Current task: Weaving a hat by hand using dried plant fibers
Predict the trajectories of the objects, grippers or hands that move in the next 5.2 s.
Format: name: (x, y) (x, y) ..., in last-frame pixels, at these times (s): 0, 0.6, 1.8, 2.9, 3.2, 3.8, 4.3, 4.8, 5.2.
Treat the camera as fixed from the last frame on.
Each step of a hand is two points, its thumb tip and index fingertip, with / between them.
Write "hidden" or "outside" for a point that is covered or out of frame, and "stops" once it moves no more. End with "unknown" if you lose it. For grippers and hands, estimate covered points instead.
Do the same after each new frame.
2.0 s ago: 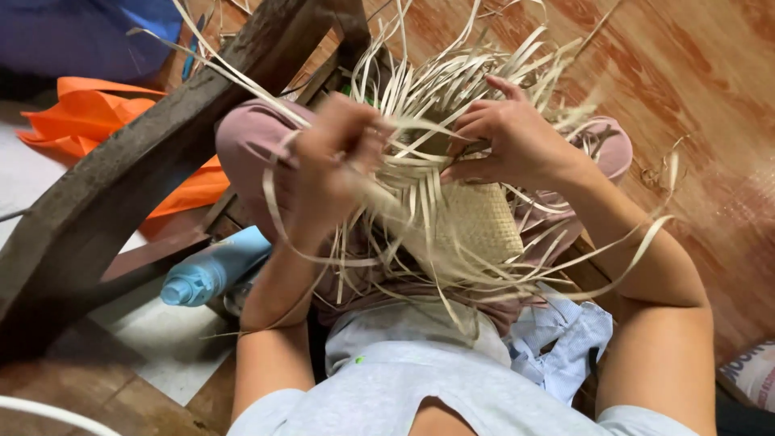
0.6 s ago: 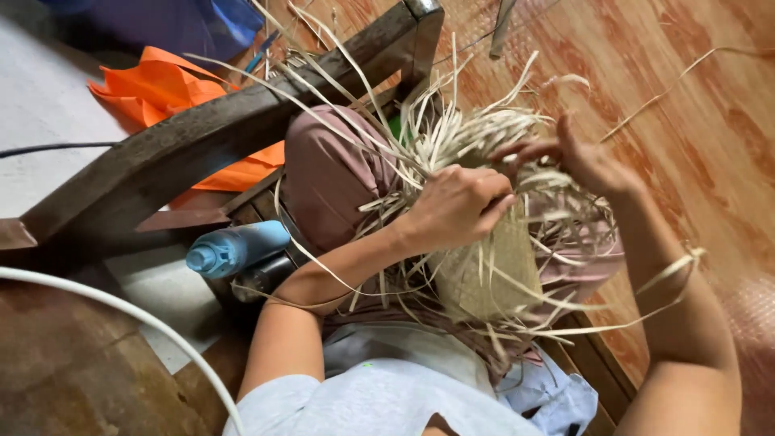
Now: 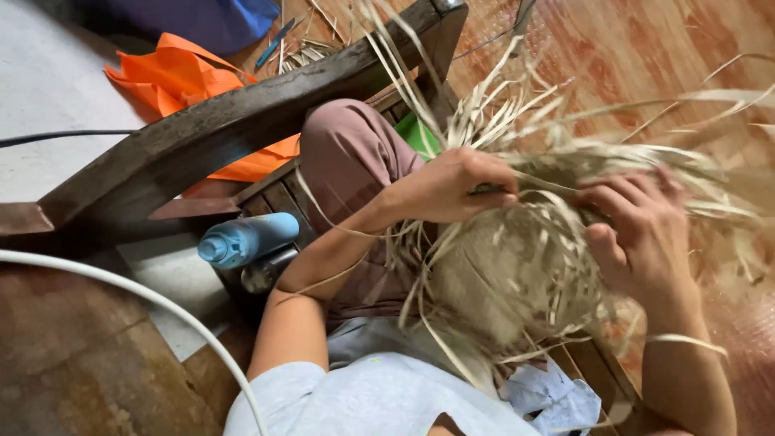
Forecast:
partly woven straw hat with loose fiber strands: (506, 242) (502, 235) (503, 240) (514, 231) (500, 233) (492, 225) (489, 230) (504, 228) (515, 230)
left hand: (508, 204)/(509, 206) (495, 213)/(505, 213) (516, 215)/(519, 221) (501, 204)/(502, 202) (503, 207)/(509, 195) (500, 206)/(512, 193) (511, 201)/(504, 203) stops
right hand: (592, 233)/(573, 209) (519, 229)/(513, 208) (561, 209)/(556, 206) (532, 214)/(529, 210) (543, 186)/(535, 193) (522, 195)/(502, 174) (537, 243)/(519, 219) (526, 197)/(514, 189) (520, 196)/(515, 196)

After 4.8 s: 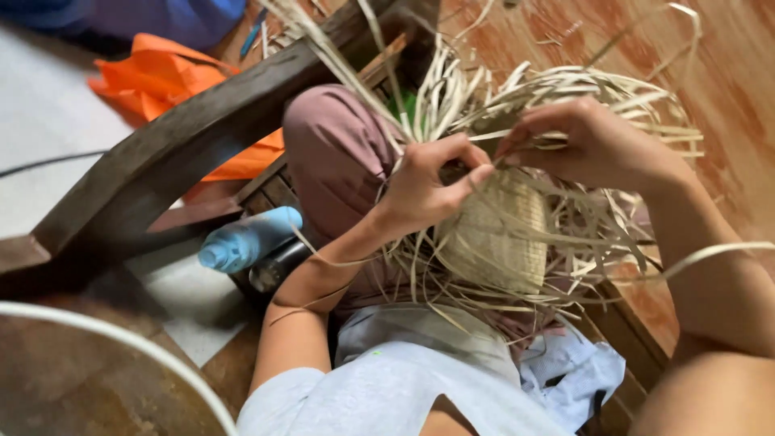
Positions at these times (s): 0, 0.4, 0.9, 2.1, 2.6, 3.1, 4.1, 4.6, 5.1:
partly woven straw hat with loose fiber strands: (496, 200) (508, 201) (504, 204) (486, 211) (479, 209) (485, 209) (497, 214) stops
left hand: (488, 171)/(485, 170) (491, 177)/(487, 174) (484, 170)/(479, 170) (485, 173)/(477, 167) (482, 173)/(473, 166) (485, 175)/(484, 176) (499, 181)/(500, 172) (501, 187)/(505, 182) (500, 165)/(488, 171)
right hand: (519, 164)/(505, 156) (512, 163)/(506, 164) (486, 172)/(492, 171) (489, 189)/(481, 187) (489, 195)/(480, 186) (504, 176)/(500, 175) (506, 180)/(506, 173) (568, 161)/(543, 117) (513, 190)/(509, 179)

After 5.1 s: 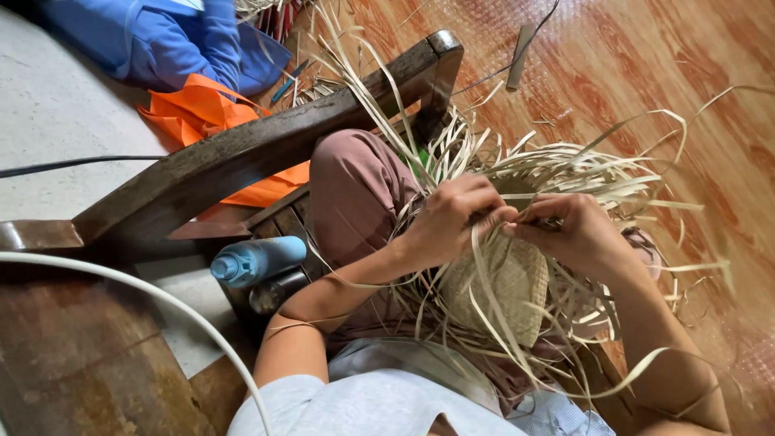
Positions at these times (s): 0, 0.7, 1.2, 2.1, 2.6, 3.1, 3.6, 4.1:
partly woven straw hat with loose fiber strands: (501, 257) (494, 250) (495, 258) (497, 249) (494, 240) (502, 237) (496, 238) (493, 242)
left hand: (508, 211)/(496, 216) (333, 130)/(318, 130) (500, 252)/(500, 221) (507, 223)/(498, 224) (502, 218)/(504, 222) (502, 210)/(503, 216) (500, 207)/(501, 207) (508, 214)/(509, 192)
right hand: (516, 236)/(513, 226) (512, 229)/(517, 228) (503, 244)/(509, 249) (519, 213)/(520, 217) (617, 140)/(618, 164) (519, 218)/(522, 208) (532, 219)/(521, 202) (516, 219)/(519, 204)

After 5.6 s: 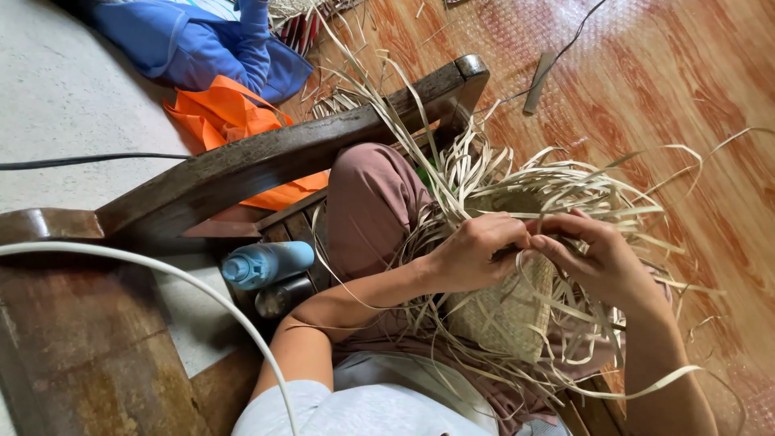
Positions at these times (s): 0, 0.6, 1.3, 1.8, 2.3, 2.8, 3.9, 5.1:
partly woven straw hat with loose fiber strands: (506, 271) (510, 272) (510, 275) (508, 275) (511, 279) (515, 273) (515, 275) (533, 274)
left hand: (531, 253)/(522, 251) (530, 249)/(526, 252) (528, 249)/(526, 252) (529, 247)/(522, 252) (523, 248)/(516, 254) (368, 120)/(381, 123) (519, 250)/(518, 248) (546, 243)/(548, 240)
right hand: (540, 249)/(531, 228) (545, 252)/(548, 243) (536, 268)/(540, 254) (537, 270)/(542, 259) (532, 270)/(537, 260) (538, 264)/(544, 254) (532, 257)/(532, 256) (566, 270)/(566, 248)

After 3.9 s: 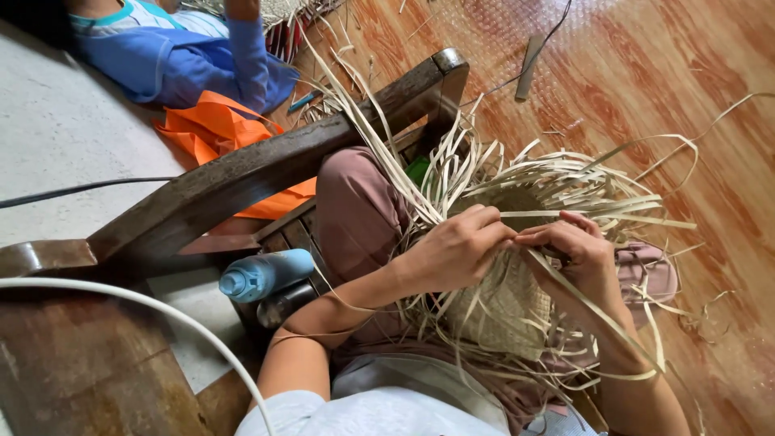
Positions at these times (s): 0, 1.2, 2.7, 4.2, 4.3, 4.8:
partly woven straw hat with loose fiber strands: (506, 266) (523, 265) (508, 267) stops
left hand: (508, 241)/(507, 239) (535, 231)/(536, 228) (513, 239)/(515, 238) (509, 242)/(510, 243) stops
right hand: (523, 247)/(522, 246) (557, 258)/(554, 236) (526, 241)/(527, 243) stops

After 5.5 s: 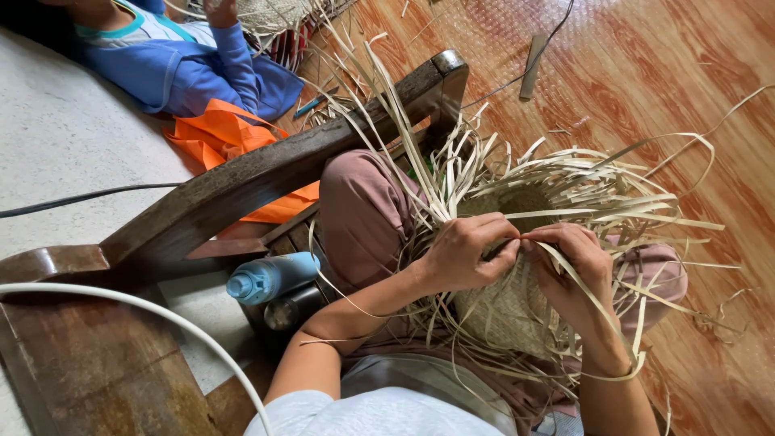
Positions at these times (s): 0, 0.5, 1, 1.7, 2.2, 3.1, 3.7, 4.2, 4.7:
partly woven straw hat with loose fiber strands: (511, 266) (513, 267) (516, 271) (511, 270) (509, 268) (507, 270) (506, 269) (499, 261) (495, 264)
right hand: (529, 242)/(527, 243) (529, 243)/(527, 243) (542, 262)/(543, 248) (534, 257)/(535, 244) (530, 242)/(527, 244) (520, 241)/(518, 244) (522, 240)/(518, 244) (536, 229)/(531, 231) (532, 234)/(525, 233)

